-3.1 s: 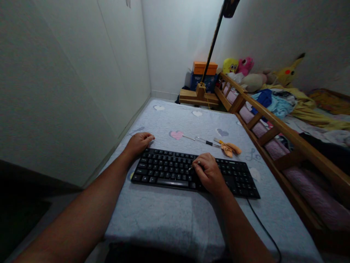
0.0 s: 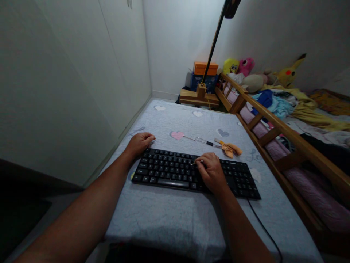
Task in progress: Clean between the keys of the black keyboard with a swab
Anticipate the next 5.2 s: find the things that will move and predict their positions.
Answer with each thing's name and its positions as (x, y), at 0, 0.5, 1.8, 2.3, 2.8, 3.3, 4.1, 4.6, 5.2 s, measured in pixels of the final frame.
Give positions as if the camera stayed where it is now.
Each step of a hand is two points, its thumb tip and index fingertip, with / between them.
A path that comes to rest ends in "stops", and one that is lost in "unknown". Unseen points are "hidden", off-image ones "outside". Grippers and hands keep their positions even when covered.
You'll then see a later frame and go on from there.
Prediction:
cotton swab: (199, 162) (201, 164) (200, 165) (197, 166) (196, 164) (194, 159) (191, 159) stops
right hand: (198, 162)/(195, 165) (200, 162)/(198, 167) (199, 164)/(197, 170) (195, 165)/(193, 170) (195, 163)/(192, 166) (192, 160)/(190, 163) (189, 159)/(187, 162) (193, 158)/(191, 163) (190, 159)/(188, 163)

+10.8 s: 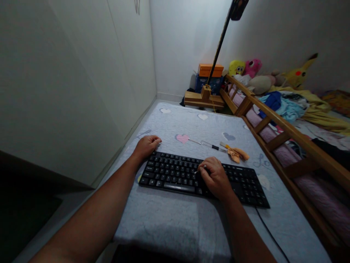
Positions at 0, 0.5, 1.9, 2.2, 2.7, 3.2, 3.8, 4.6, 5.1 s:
right hand: (201, 168)/(199, 173) (201, 166)/(198, 169) (196, 170)/(193, 175) (196, 169)/(193, 171) (197, 169)/(192, 170) (196, 168)/(193, 172) (196, 167)/(193, 169) (194, 170)/(192, 173) (195, 166)/(193, 169)

